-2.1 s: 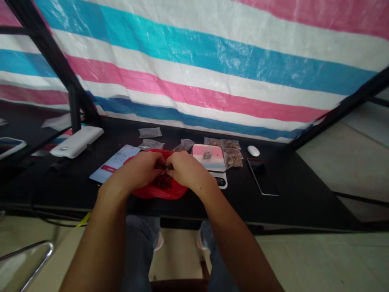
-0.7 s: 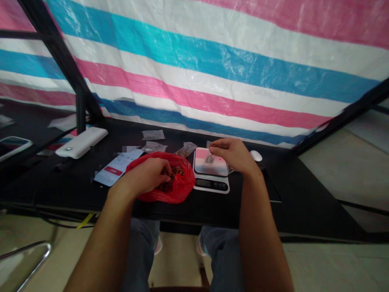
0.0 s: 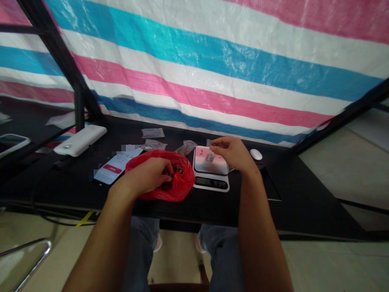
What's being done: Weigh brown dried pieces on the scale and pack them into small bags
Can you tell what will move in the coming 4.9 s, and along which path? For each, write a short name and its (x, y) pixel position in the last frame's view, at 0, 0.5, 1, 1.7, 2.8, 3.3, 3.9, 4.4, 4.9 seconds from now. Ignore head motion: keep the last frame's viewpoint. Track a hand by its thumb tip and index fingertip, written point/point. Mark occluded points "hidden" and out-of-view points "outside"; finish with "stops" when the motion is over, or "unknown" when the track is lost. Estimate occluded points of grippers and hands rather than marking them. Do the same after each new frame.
red plastic bag: (167, 179) (167, 180) (167, 179) (164, 178) (149, 181) stops
bunch of brown dried pieces: (213, 147) (213, 147) (212, 149) hidden (215, 145) (222, 139) (221, 141) (211, 153) (211, 153)
left hand: (169, 177)/(171, 177) (169, 178)/(173, 178) (171, 178)/(175, 180) (167, 175)/(172, 177) (176, 162)/(180, 160) (213, 150)/(215, 155) (213, 152)/(219, 154) (186, 155)/(189, 157) (178, 162)/(181, 161)
right hand: (210, 148)/(208, 145) (212, 151)/(209, 147) (211, 150)/(208, 145) (198, 150)/(194, 148) (216, 147)/(211, 143) (221, 139)/(219, 138) (222, 139)/(218, 140) (220, 160)/(217, 163) (221, 164)/(222, 170)

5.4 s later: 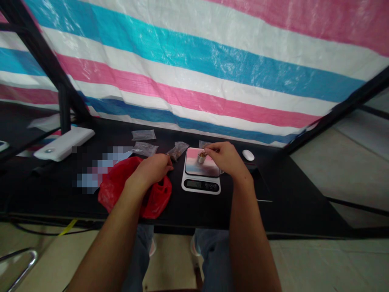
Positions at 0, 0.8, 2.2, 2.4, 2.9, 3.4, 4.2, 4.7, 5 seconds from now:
red plastic bag: (131, 187) (131, 187) (139, 183) (137, 185) (144, 184) (149, 183) stops
bunch of brown dried pieces: hidden hidden hidden hidden hidden (167, 163) (203, 150) stops
left hand: (171, 167)/(171, 169) (201, 150)/(201, 152) (142, 149)/(148, 147) (141, 150)/(147, 140) unknown
right hand: (207, 150)/(201, 155) (210, 142)/(206, 145) (156, 182)/(154, 180) (156, 184)/(155, 179) (158, 177)/(154, 178) (161, 168)/(155, 170) (202, 151)/(196, 148) (201, 152)/(195, 150) (201, 152)/(195, 151)

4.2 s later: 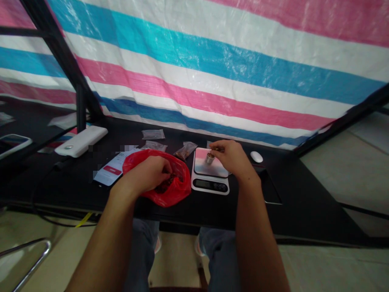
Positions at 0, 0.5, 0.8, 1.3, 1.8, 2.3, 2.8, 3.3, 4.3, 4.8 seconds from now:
left hand: (167, 175)/(171, 178) (168, 176)/(173, 179) (170, 176)/(174, 179) (174, 173)/(177, 176) (179, 168)/(183, 170) (180, 168)/(183, 171) (179, 168)/(182, 171) (178, 168)/(180, 171) (178, 166)/(181, 169) (171, 174)/(177, 176)
right hand: (211, 152)/(206, 148) (210, 153)/(204, 150) (210, 153)/(204, 152) (218, 152)/(209, 148) (221, 165)/(218, 171) (222, 167)/(217, 169) (221, 156)/(217, 159) (228, 153)/(224, 158) (215, 151)/(210, 153) (215, 150)/(211, 149)

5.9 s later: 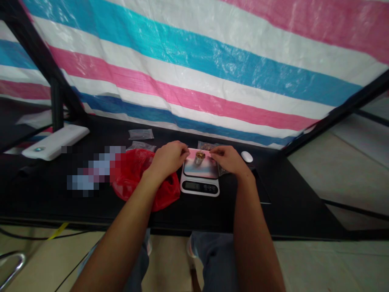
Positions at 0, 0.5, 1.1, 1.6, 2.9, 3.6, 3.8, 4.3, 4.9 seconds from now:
small clear zip bag: hidden hidden hidden hidden hidden (177, 146) (173, 148) (173, 154) (182, 161)
bunch of brown dried pieces: (201, 155) (201, 155) (200, 154) (193, 151) (199, 159) (197, 158) stops
left hand: (188, 152)/(188, 155) (201, 154)/(201, 155) (202, 158)/(199, 142) (194, 155)/(190, 137) (196, 155)/(192, 141) (174, 146)/(178, 139) (171, 145)/(177, 144) (182, 159)/(180, 146) (189, 169)/(189, 144)
right hand: (212, 155)/(208, 156) (213, 152)/(206, 151) (212, 151)/(204, 150) (200, 155)/(197, 154) (206, 150)/(201, 150) (209, 151)/(205, 150) (209, 152)/(204, 151) (199, 167)/(200, 156) (196, 163)/(195, 158)

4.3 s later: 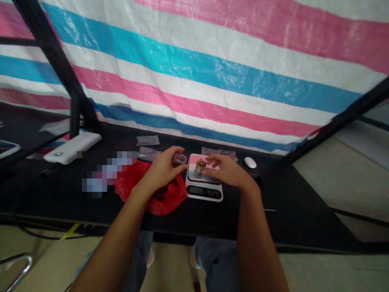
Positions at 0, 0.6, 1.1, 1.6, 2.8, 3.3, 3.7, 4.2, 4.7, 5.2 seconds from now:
small clear cup: (200, 167) (199, 166) (197, 165) (197, 164) (189, 154) (205, 167) hidden hidden hidden hidden
small clear zip bag: (179, 159) (189, 165) (188, 166) (189, 167) (183, 159) (181, 157) (187, 161) stops
bunch of brown dried pieces: (201, 164) (198, 163) (196, 163) (195, 164) hidden hidden (185, 163) (190, 164) stops
left hand: (187, 164)/(185, 151) (193, 174)/(193, 149) (193, 174)/(194, 150) (194, 176)/(196, 151) (195, 165)/(186, 155) (183, 156)/(183, 155) (194, 157)/(188, 157) (188, 150)/(189, 155) stops
right hand: (202, 172)/(203, 162) (200, 168)/(199, 163) (199, 167)/(196, 162) (197, 169)/(192, 162) (188, 157)/(189, 148) (207, 168)/(204, 160) (199, 159)/(198, 160) (200, 156)/(200, 159) (199, 156)/(198, 159) (195, 156)/(195, 158)

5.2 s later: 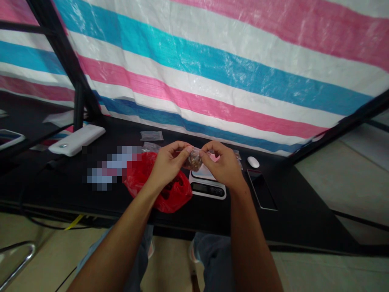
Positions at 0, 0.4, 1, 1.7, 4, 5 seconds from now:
red plastic bag: (157, 183) (157, 183) (160, 182) (151, 184) (155, 185) (151, 190)
small clear zip bag: (194, 158) (192, 159) (188, 150) (181, 154) stops
bunch of brown dried pieces: (194, 161) (191, 161) (194, 151) (180, 154) (180, 154) hidden
left hand: (195, 147)/(192, 151) (194, 149)/(192, 151) (152, 158)/(146, 157) (146, 168)/(151, 163) (164, 188)/(172, 174) (201, 166)/(190, 177)
right hand: (201, 153)/(201, 156) (194, 151)/(195, 155) (186, 154)/(187, 148) (167, 184)/(162, 181) (188, 165)/(181, 165) (206, 173)/(203, 165)

